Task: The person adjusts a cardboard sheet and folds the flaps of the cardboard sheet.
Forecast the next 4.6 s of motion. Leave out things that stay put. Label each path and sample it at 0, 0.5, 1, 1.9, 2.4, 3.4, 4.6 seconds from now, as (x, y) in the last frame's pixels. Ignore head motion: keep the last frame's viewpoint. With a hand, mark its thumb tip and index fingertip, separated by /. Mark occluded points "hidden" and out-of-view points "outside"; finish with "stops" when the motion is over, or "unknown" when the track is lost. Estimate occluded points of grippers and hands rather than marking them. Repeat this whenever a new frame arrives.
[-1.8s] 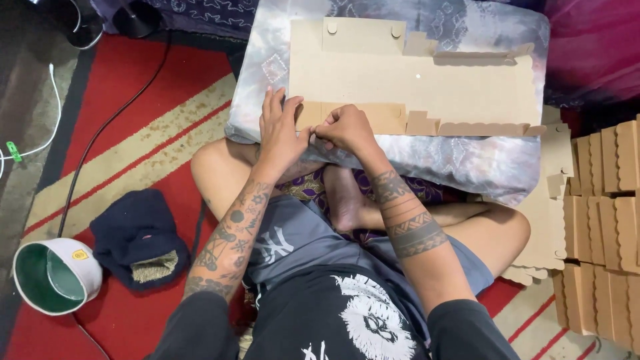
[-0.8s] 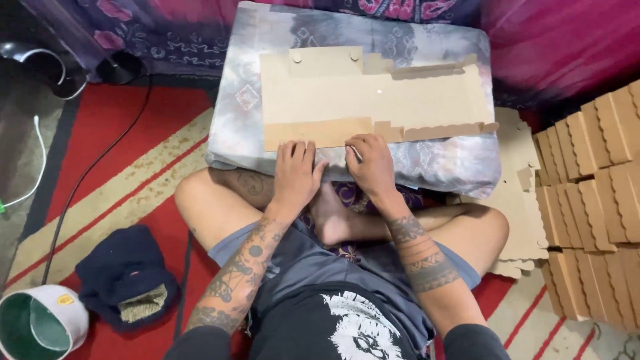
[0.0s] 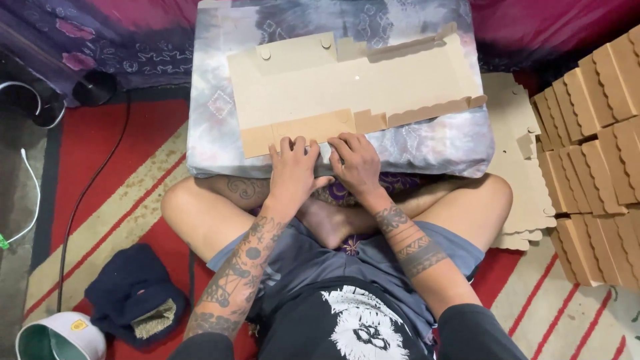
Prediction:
die-cut brown cardboard box sheet: (352, 87) (350, 86) (348, 94) (344, 94) (336, 95) (302, 92) (303, 87)
left hand: (329, 181)/(313, 144) (327, 182)/(321, 139) (328, 180)/(309, 144) (369, 172)/(360, 138) (365, 177)/(356, 140) (353, 176)/(342, 140) (345, 169)/(341, 133)
right hand: (334, 147)/(329, 142) (330, 145)/(327, 140) (374, 129)/(379, 112) (393, 133)/(402, 119) (389, 138)/(397, 123) (355, 145)/(354, 136) (340, 163)/(354, 132)

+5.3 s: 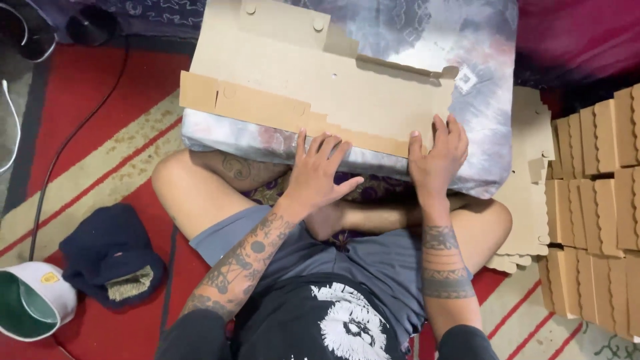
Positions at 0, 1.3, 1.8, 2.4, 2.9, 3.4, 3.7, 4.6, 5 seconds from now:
die-cut brown cardboard box sheet: (322, 80) (330, 84) (470, 44) (405, 81) (401, 79) (399, 107) (397, 114) (411, 101) (425, 103)
left hand: (359, 181)/(350, 145) (358, 171)/(342, 134) (400, 142)/(390, 113) (306, 94)/(293, 61) (296, 92)/(297, 86) (301, 92)/(288, 79) (304, 92)/(287, 79) (290, 107)/(284, 85) (301, 105)/(297, 95)
right hand: (414, 134)/(436, 118) (418, 144)/(430, 126) (471, 164)/(492, 160) (345, 200)/(340, 178) (402, 134)/(411, 100) (403, 157)/(407, 148) (379, 171)/(402, 147) (393, 130)/(415, 120) (406, 133)/(432, 123)

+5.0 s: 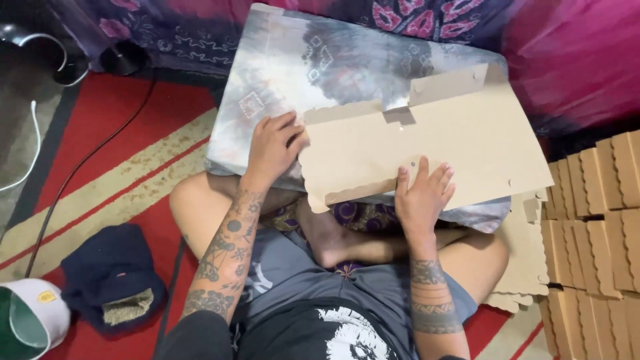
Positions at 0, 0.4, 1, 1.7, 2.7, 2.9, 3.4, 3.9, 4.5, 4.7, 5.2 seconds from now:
left hand: (306, 138)/(304, 129) (312, 144)/(299, 120) (325, 170)/(312, 145) (317, 159)/(300, 139) (316, 165)/(306, 133) (316, 163)/(307, 129) (320, 164)/(319, 125) (318, 161)/(321, 127) (342, 160)/(345, 156) (331, 166)/(331, 168) (343, 163)/(339, 165)
right hand: (401, 167)/(424, 160) (339, 197)/(352, 171) (340, 180)/(358, 156) (331, 170)/(333, 153) (327, 161)/(340, 147) (326, 161)/(340, 148) (325, 163)/(339, 149) (360, 167)/(364, 152) stops

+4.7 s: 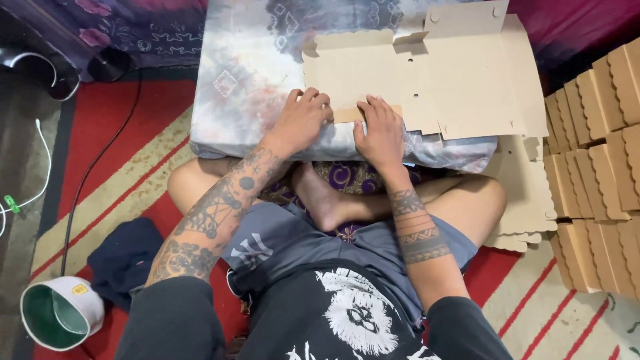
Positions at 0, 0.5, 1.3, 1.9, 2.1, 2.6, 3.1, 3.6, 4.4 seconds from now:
die-cut brown cardboard box sheet: (420, 78) (420, 77) (422, 78) (417, 79) (416, 78) (416, 78) (400, 92) (394, 96) (391, 95)
left hand: (325, 120)/(326, 124) (337, 116)/(333, 119) (333, 119)/(330, 120) (343, 120)/(341, 121) (345, 121)/(341, 121) (348, 119)/(344, 117) (324, 125)/(318, 123) (327, 123)/(320, 120) (335, 125)/(333, 125)
right hand: (357, 122)/(359, 103) (356, 121)/(360, 104) (358, 121)/(360, 105) (356, 121)/(359, 106) (356, 121)/(359, 105) (356, 120)/(359, 103) (341, 132)/(333, 110) (343, 121)/(339, 106) (345, 118)/(341, 101)

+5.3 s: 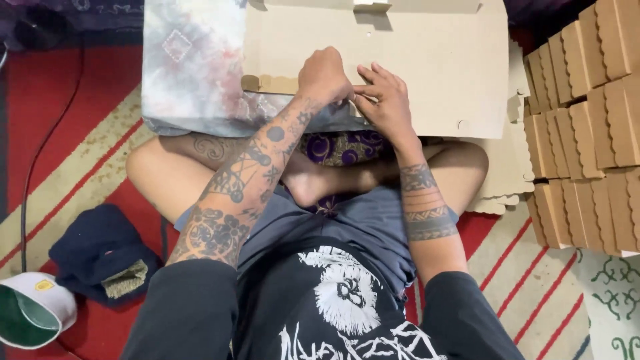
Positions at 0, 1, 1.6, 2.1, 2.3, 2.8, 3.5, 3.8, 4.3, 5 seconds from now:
die-cut brown cardboard box sheet: (375, 55) (388, 55) (387, 53) (358, 57) (323, 56) (317, 49) (314, 49) (314, 48) (317, 46) (321, 31)
left hand: (351, 99)/(342, 86) (366, 101)/(357, 100) (359, 96)/(356, 81) (333, 92)/(328, 76) (302, 95)/(294, 71) (300, 91)/(293, 66) (305, 90)/(292, 65) (303, 90)/(294, 64) (303, 86)/(301, 66) (309, 98)/(330, 92)
right hand: (350, 96)/(347, 87) (380, 111)/(386, 85) (382, 95)/(392, 69) (386, 95)/(389, 72) (350, 103)/(348, 89) (325, 98)/(332, 100) (311, 96)/(322, 98) (312, 96)/(322, 98) (330, 109)/(328, 95) (341, 67)/(346, 52)

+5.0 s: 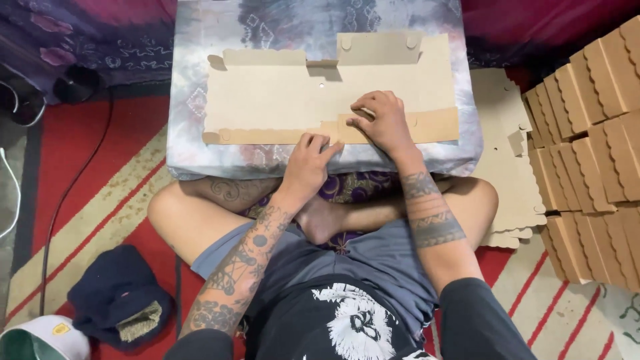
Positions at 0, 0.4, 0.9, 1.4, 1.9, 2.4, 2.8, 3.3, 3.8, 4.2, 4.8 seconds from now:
die-cut brown cardboard box sheet: (330, 92) (326, 94) (328, 91) (322, 90) (316, 87) (315, 86) (306, 90) (301, 89) stops
left hand: (321, 151)/(340, 146) (324, 148)/(336, 148) (329, 146)/(337, 139) (327, 150)/(340, 139) (357, 168)/(353, 133) (367, 171)/(350, 136) (361, 172)/(341, 139) (358, 175)/(339, 138) (366, 182)/(349, 140) (362, 190)/(357, 144) (355, 182)/(356, 142)
right hand: (349, 121)/(354, 108) (349, 143)/(351, 140) (339, 142)/(349, 141) (349, 141)/(357, 140) (371, 137)/(371, 136) (346, 135)/(359, 140) (350, 143)/(356, 145) (369, 143)/(373, 143) (351, 144)/(356, 146) (364, 146)/(371, 147) (386, 144)/(389, 143)

